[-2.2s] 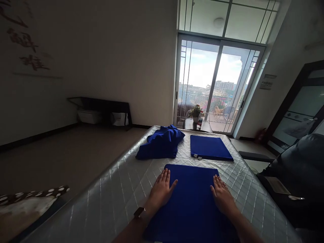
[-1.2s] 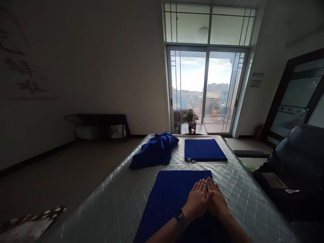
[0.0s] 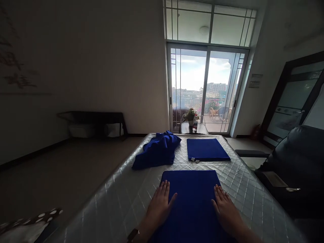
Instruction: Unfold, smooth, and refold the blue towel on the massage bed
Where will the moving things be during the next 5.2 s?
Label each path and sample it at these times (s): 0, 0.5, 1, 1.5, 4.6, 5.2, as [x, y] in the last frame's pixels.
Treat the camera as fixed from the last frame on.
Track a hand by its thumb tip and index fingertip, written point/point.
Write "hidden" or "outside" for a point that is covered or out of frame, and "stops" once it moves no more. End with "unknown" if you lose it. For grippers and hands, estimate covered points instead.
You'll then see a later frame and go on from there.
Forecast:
left hand: [176, 195]/[170, 183] [196, 203]/[190, 187] [209, 206]/[204, 190] [172, 216]/[167, 196] [186, 239]/[180, 214] [205, 199]/[200, 184]

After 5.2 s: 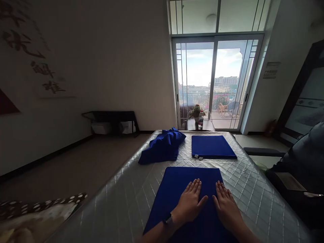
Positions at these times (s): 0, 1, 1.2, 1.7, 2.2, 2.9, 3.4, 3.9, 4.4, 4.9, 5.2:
folded blue towel: [192, 203] [190, 199] [191, 198] [191, 200] [193, 201] [193, 200] [192, 198] [191, 199] [191, 198] [190, 195] [190, 196]
left hand: [205, 198]/[201, 183] [177, 189]/[169, 177] [177, 189]/[169, 177] [174, 185]/[166, 176] [212, 181]/[208, 172] [179, 172]/[173, 165] [179, 172]/[174, 164] [179, 172]/[174, 165] [181, 170]/[173, 164] [219, 179]/[215, 170] [196, 174]/[191, 167]
right hand: [214, 198]/[215, 186] [211, 180]/[213, 171] [211, 179]/[214, 171] [212, 179]/[215, 170] [213, 180]/[215, 171] [213, 179]/[215, 170] [212, 179]/[215, 170] [211, 178]/[213, 168] [211, 177]/[214, 169] [214, 180]/[213, 170] [212, 177]/[214, 169]

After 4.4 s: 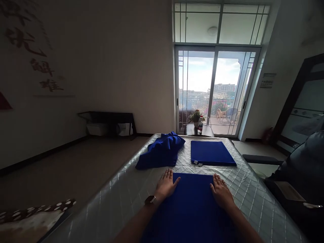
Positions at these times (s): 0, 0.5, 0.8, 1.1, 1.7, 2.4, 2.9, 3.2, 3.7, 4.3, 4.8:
left hand: [180, 177]/[172, 170] [219, 187]/[215, 177] [196, 182]/[190, 173] [178, 180]/[173, 172] [179, 180]/[172, 172] [206, 186]/[201, 176] [199, 185]/[195, 175] [180, 181]/[174, 173] [179, 181]/[174, 173] [179, 181]/[174, 173] [213, 187]/[210, 178]

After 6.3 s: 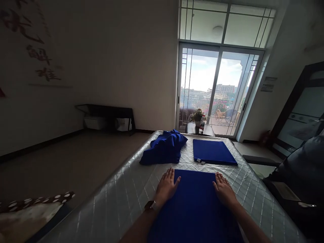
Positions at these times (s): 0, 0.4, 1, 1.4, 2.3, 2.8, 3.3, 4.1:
left hand: [180, 177]/[174, 169] [180, 178]/[174, 169] [221, 191]/[217, 180] [192, 184]/[186, 175] [181, 183]/[174, 174] [185, 182]/[177, 172] [220, 201]/[217, 186] [183, 191]/[177, 179]
right hand: [214, 183]/[216, 175] [214, 186]/[216, 177] [216, 188]/[215, 178] [215, 186]/[216, 177] [215, 188]/[217, 179] [216, 193]/[218, 183] stops

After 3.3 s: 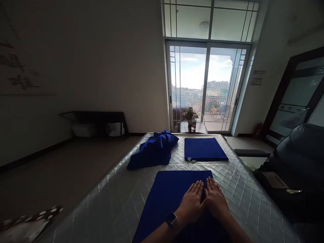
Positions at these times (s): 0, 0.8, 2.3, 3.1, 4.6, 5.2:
folded blue towel: [181, 205] [182, 205] [183, 208] stops
left hand: [207, 199]/[205, 184] [170, 192]/[165, 181] [192, 201]/[188, 186] [180, 200]/[174, 187] [207, 237]/[205, 206] [170, 237]/[169, 210]
right hand: [207, 193]/[206, 181] [206, 191]/[207, 180] [206, 198]/[207, 185] [207, 210]/[210, 195] [210, 233]/[212, 214] [210, 232]/[211, 213]

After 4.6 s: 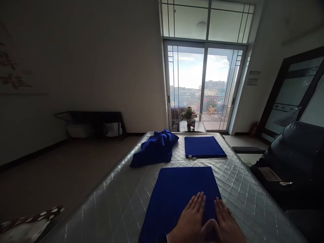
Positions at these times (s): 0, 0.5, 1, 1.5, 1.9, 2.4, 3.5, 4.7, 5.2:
folded blue towel: [185, 203] [185, 202] [186, 202] [186, 201] [185, 200] [185, 200] [186, 196] stops
left hand: [210, 222]/[206, 197] [176, 225]/[173, 201] [165, 228]/[160, 205] unknown
right hand: [212, 220]/[212, 205] [211, 220]/[212, 204] [210, 218]/[212, 203] [207, 193]/[208, 182] [208, 194]/[208, 183] [207, 194]/[209, 183] [204, 176]/[206, 168] [204, 176]/[206, 168] [205, 179]/[206, 171]

